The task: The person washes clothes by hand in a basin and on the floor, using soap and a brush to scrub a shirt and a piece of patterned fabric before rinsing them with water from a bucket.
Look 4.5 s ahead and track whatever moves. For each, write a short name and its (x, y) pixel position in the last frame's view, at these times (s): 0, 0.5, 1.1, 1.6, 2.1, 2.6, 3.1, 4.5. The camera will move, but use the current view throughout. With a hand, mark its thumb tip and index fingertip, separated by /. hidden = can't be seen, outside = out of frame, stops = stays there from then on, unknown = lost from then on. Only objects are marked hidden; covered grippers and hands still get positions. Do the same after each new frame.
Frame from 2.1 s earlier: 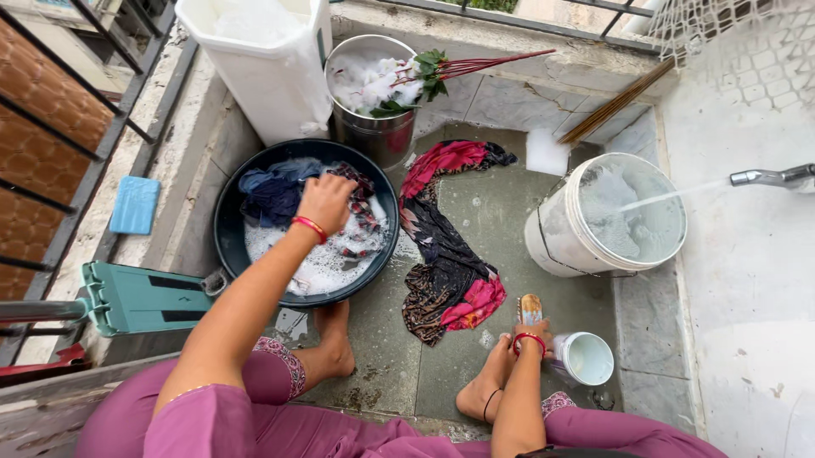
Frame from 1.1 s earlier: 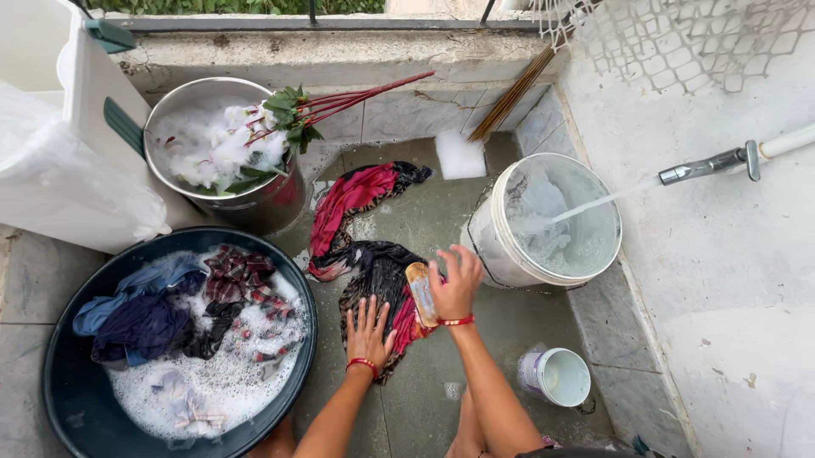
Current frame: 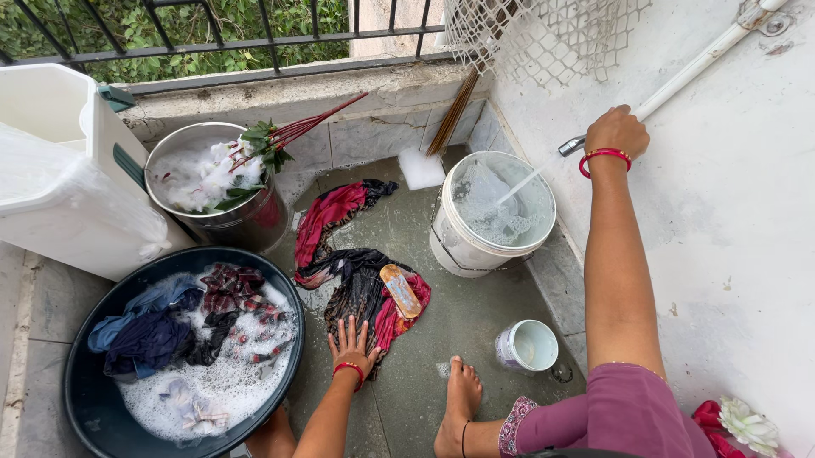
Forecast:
pink and black patterned fabric: (355, 270) (354, 271) (349, 277) (357, 262) (359, 252) (356, 241) (347, 233) (356, 302)
wooden scrub brush: (400, 291) (400, 291) (395, 290) (361, 370) (362, 333) (360, 276) (373, 240) (326, 245)
metal water tap: (579, 144) (576, 146) (596, 145) hidden hidden hidden hidden hidden
left hand: (379, 347)/(365, 320) (378, 348)/(365, 321) (377, 350)/(366, 320) (363, 405)/(364, 376) (366, 406)/(366, 372) (369, 401)/(367, 363) (379, 379)/(377, 350) (404, 425)/(393, 428)
right hand: (613, 111)/(617, 125) (612, 125)/(619, 130) (394, 290)/(402, 270) (368, 358)/(355, 350) (364, 318)/(349, 312) (361, 282)/(351, 273) (372, 254)/(367, 242) (325, 261)/(318, 247)

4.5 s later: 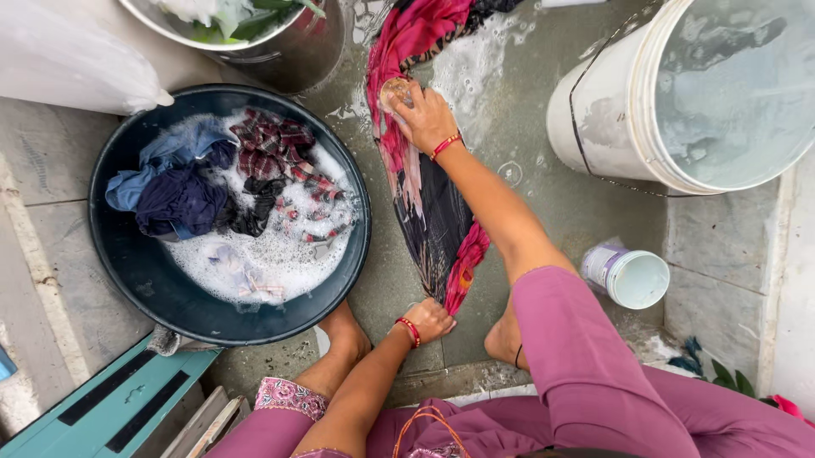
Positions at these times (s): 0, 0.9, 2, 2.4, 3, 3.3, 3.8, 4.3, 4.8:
pink and black patterned fabric: (427, 184) (427, 131) (446, 150) (449, 141) (442, 178) (448, 150) (442, 164) (439, 178) (473, 258)
wooden scrub brush: (399, 99) (436, 252) (403, 242) (444, 66) (442, 143) (419, 165) (431, 183) (438, 70) (552, 236)
left hand: (455, 325)/(442, 323) (458, 287)/(445, 280) (440, 301)/(432, 297) (451, 210)/(453, 187) (435, 252)/(425, 242) (433, 255)/(426, 243) (433, 260)/(426, 248) (432, 261)/(426, 250) (419, 277)/(390, 258)
right hand: (398, 129)/(392, 109) (439, 263)/(424, 249) (408, 223)/(393, 213) (434, 77)/(442, 54) (445, 143)/(431, 133) (429, 175)/(419, 161) (434, 191)/(424, 175) (434, 98)/(451, 51) (545, 237)/(560, 228)

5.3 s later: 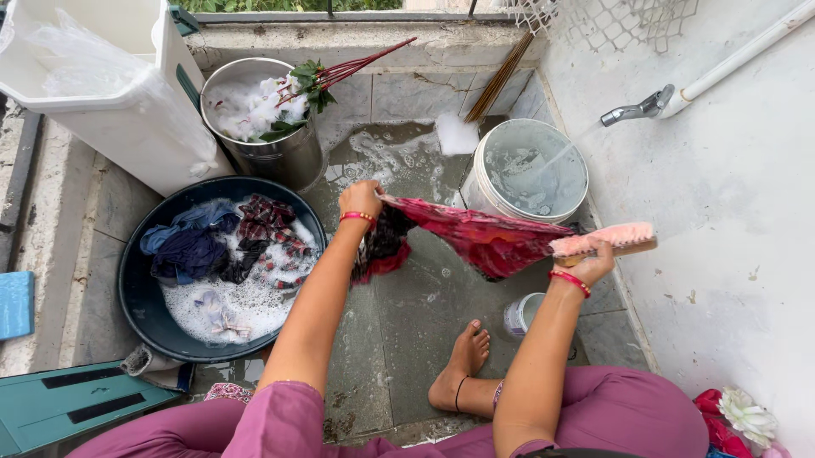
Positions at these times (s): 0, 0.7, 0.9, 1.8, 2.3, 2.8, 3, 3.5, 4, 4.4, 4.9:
pink and black patterned fabric: (465, 233) (381, 232) (381, 232) (380, 228) (376, 211) (377, 204) (386, 200) (387, 197) (394, 181) (397, 175) (384, 209)
wooden scrub brush: (604, 242) (381, 306) (392, 303) (410, 249) (417, 226) (405, 225) (371, 262) (360, 270) (368, 223) (414, 204) (371, 263)
left hand: (379, 198)/(380, 195) (299, 243)/(307, 249) (291, 257)/(295, 267) (391, 308)/(383, 291) (359, 292)/(364, 281) (371, 287)/(371, 266) (355, 303)/(360, 283) (354, 310)/(359, 289) (354, 307)/(360, 284) (406, 238)/(405, 222) (375, 320)/(375, 316)
right hand: (594, 239)/(593, 248) (375, 311)/(372, 304) (387, 307)/(387, 300) (401, 256)/(410, 235) (407, 235)/(417, 217) (394, 226)/(406, 212) (379, 266)/(378, 248) (379, 244)/(370, 229) (378, 228)/(366, 215) (413, 212)/(421, 193) (380, 267)/(367, 258)

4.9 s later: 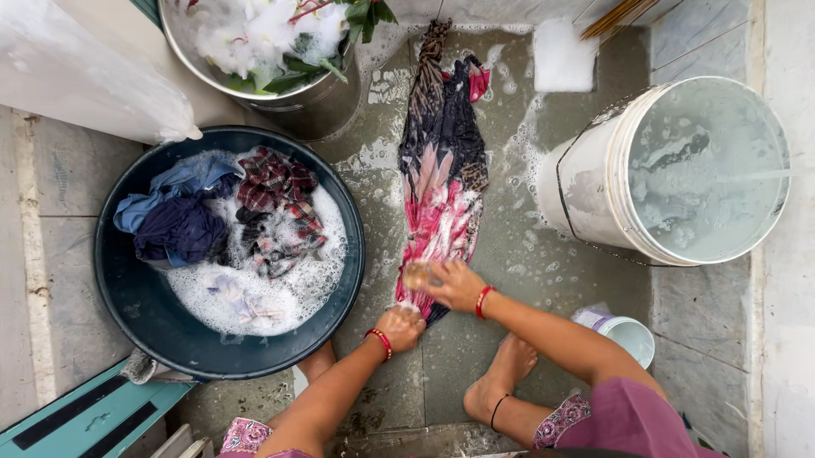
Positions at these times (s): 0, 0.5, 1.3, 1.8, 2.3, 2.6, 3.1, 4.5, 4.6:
pink and black patterned fabric: (441, 191) (440, 186) (427, 204) (419, 230) (423, 268) (422, 266) (452, 196) (435, 231) (438, 236)
wooden scrub brush: (420, 276) (408, 271) (423, 265) (399, 254) (445, 178) (438, 239) (565, 228) (439, 261) (412, 288)
left hand: (416, 332)/(417, 326) (424, 341)/(425, 335) (432, 316)/(426, 303) (420, 361)/(416, 343) (428, 367)/(418, 352) (431, 350)/(422, 336) (403, 272)/(394, 256) (392, 314)/(394, 309) (389, 322)/(389, 317)
right hand: (431, 281)/(417, 271) (416, 274)/(400, 264) (427, 284)/(418, 263) (404, 271)/(400, 254) (425, 193)/(458, 163) (428, 241)/(439, 227) (555, 227)/(557, 199) (421, 290)/(422, 262) (417, 303)/(411, 281)

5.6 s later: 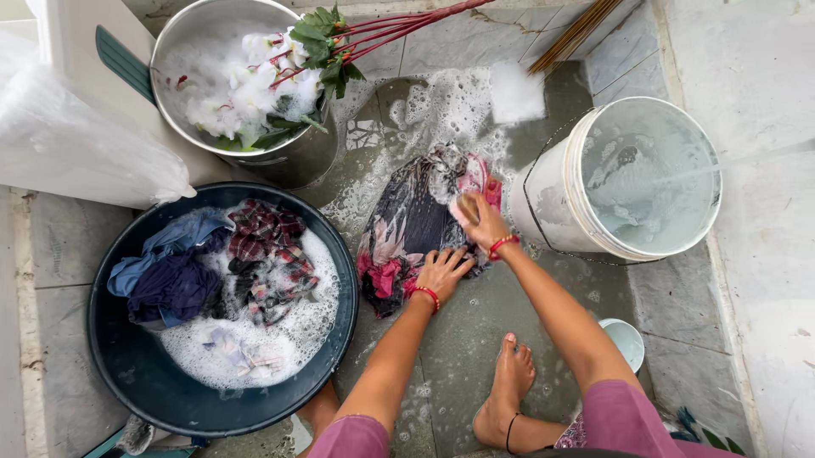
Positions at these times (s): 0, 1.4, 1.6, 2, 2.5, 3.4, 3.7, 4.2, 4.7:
pink and black patterned fabric: (420, 229) (424, 285) (429, 298) (423, 311) (425, 305) (442, 248) (458, 251) (457, 245) (440, 255)
wooden scrub brush: (467, 209) (519, 267) (538, 298) stops
small white and purple plastic tub: (620, 345) (620, 345) (620, 345) (603, 312) (639, 177) (620, 173) (631, 147) (645, 159) (606, 181)
left hand: (459, 281)/(466, 270) (451, 360)/(446, 349) (451, 345)/(441, 342) (403, 358)/(394, 347) (439, 356)/(434, 338) (453, 233)/(432, 207) (472, 254)/(465, 214) (505, 293)/(490, 264) (429, 208)/(396, 187)
right hand: (464, 223)/(469, 195) (509, 266)/(535, 265) (601, 303)/(625, 299) (654, 348)/(659, 342) (687, 191)/(687, 164) (698, 175)/(698, 137) (678, 171)/(674, 136) (649, 183)/(645, 149) (656, 182)/(653, 153)

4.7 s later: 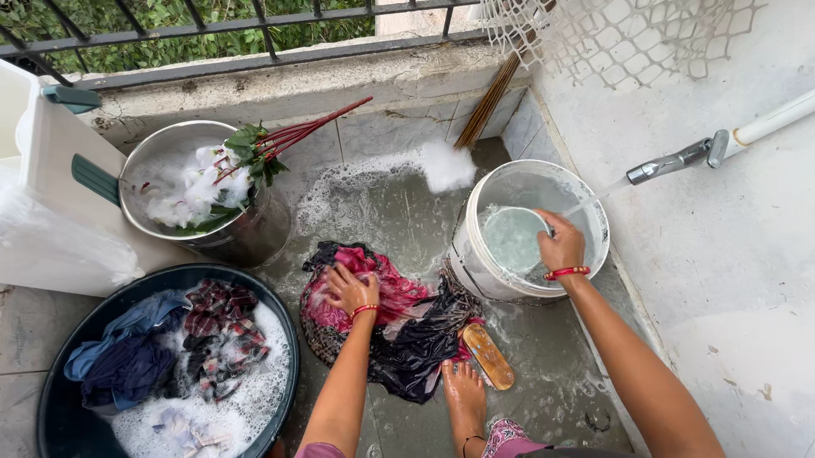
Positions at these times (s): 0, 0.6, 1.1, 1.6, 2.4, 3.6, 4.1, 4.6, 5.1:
pink and black patterned fabric: (388, 318) (415, 302) (384, 318) (407, 309) (375, 294) (531, 236) (527, 228) stops
small white and purple plastic tub: (517, 239) (515, 198) (517, 243) (523, 218) (538, 210) (652, 281) (559, 350) (551, 390) (551, 390)
left hand: (376, 275)/(346, 259) (428, 324)/(424, 293) (408, 361)/(417, 323) (414, 324)/(419, 295) (419, 334)/(409, 312) (533, 245)/(517, 206) (403, 323)/(392, 307) (276, 338)/(272, 331) (263, 366)/(245, 345)
right hand: (541, 233)/(533, 211) (529, 221)/(511, 198) (527, 245)/(514, 230) (552, 223)/(540, 193) (552, 230)/(536, 203) (700, 299)/(714, 262) (586, 345)/(581, 328) (475, 345)/(465, 321) (279, 410)/(276, 396)

